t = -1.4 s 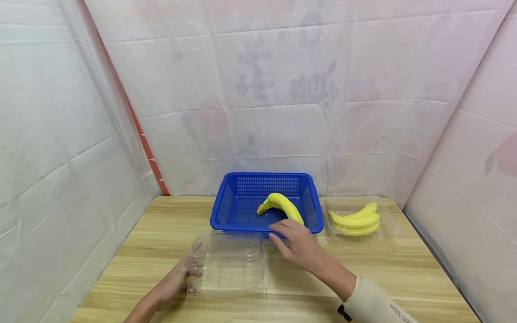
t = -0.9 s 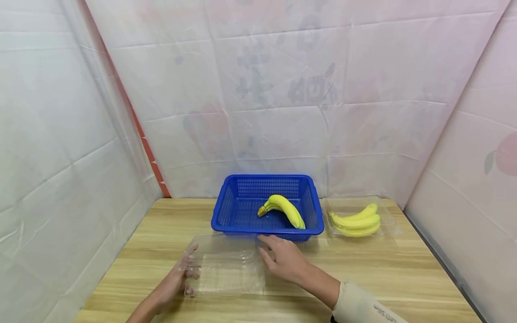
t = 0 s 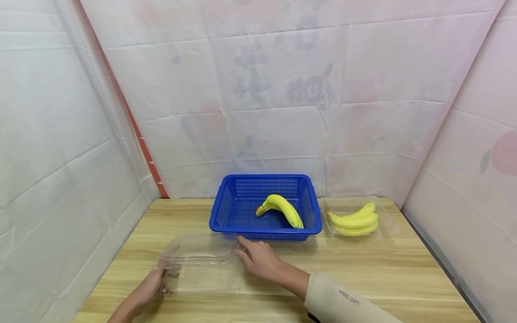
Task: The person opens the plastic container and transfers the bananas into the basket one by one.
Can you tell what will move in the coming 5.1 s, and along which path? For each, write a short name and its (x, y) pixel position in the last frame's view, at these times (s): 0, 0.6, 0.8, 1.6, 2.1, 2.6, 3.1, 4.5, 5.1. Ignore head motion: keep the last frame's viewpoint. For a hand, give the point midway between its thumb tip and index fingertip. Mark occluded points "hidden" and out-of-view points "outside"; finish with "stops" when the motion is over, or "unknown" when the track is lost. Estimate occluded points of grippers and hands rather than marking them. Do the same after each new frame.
clear plastic clamshell container: (203, 264) (181, 262) (174, 261) (168, 256) (169, 251) (173, 251) (174, 248) (180, 238) (176, 233)
left hand: (174, 252) (156, 250) (149, 250) (139, 249) (140, 250) (141, 250) (139, 247) (138, 236) (159, 255)
right hand: (239, 245) (218, 245) (211, 242) (197, 232) (200, 229) (203, 235) (205, 238) (209, 242) (246, 243)

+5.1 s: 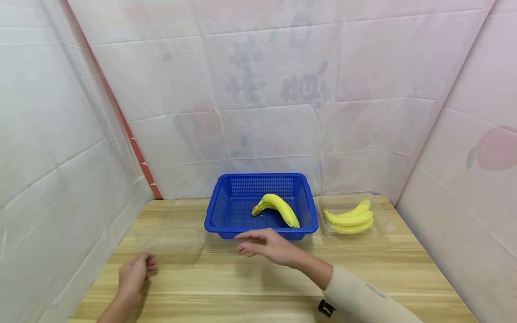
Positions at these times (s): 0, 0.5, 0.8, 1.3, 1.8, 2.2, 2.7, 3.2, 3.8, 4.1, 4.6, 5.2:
clear plastic clamshell container: (352, 216) (352, 216) (352, 216) (352, 216) (353, 216) (351, 215) (351, 217) (353, 224) (353, 237) (353, 245) (351, 248) (349, 252)
bunch of yellow bananas: (351, 220) (351, 220) (351, 220) (351, 220) (350, 220) (349, 220) (350, 222) (352, 229) (353, 243) (354, 251) (351, 255) (349, 259)
left hand: (154, 258) (230, 269) (249, 271) (253, 272) (256, 267) (253, 267) (258, 265) (272, 261) (309, 250) (324, 245) (330, 248) (329, 251)
right hand: (243, 244) (326, 220) (354, 222) (370, 216) (380, 198) (377, 200) (377, 201) (379, 208) (382, 218) (379, 223) (375, 227) (375, 231)

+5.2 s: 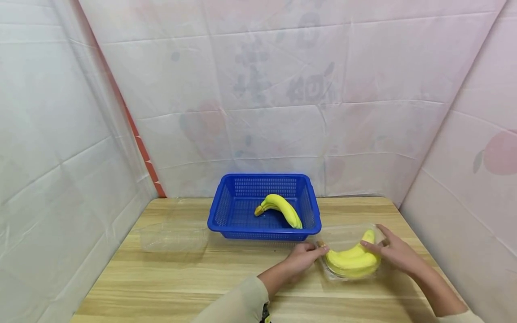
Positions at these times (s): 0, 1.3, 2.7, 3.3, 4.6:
clear plastic clamshell container: (351, 254) (328, 271) (316, 269) stops
bunch of yellow bananas: (352, 261) (327, 278) (313, 275) stops
left hand: (332, 252) (306, 269) (289, 262) (288, 261) (302, 264)
right hand: (379, 234) (359, 250) (360, 273) stops

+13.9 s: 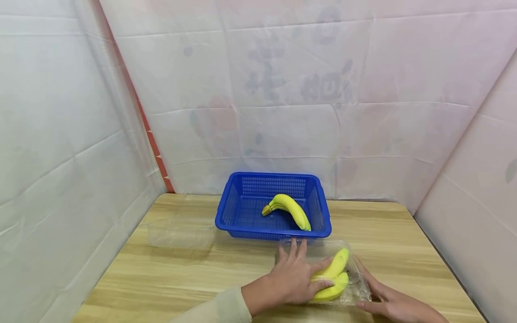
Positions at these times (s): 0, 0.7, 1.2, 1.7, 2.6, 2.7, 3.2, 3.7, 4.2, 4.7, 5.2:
bunch of yellow bananas: (324, 278) (321, 278) (320, 277) (319, 278) (320, 289) (320, 289) (325, 294) (328, 300) stops
left hand: (342, 272) (340, 272) (340, 275) (334, 279) (326, 262) (325, 257) (312, 226) (309, 213) (305, 212) (304, 214) (298, 218)
right hand: (363, 278) (362, 276) (361, 275) (361, 277) (367, 287) (367, 286) (372, 290) (377, 296) stops

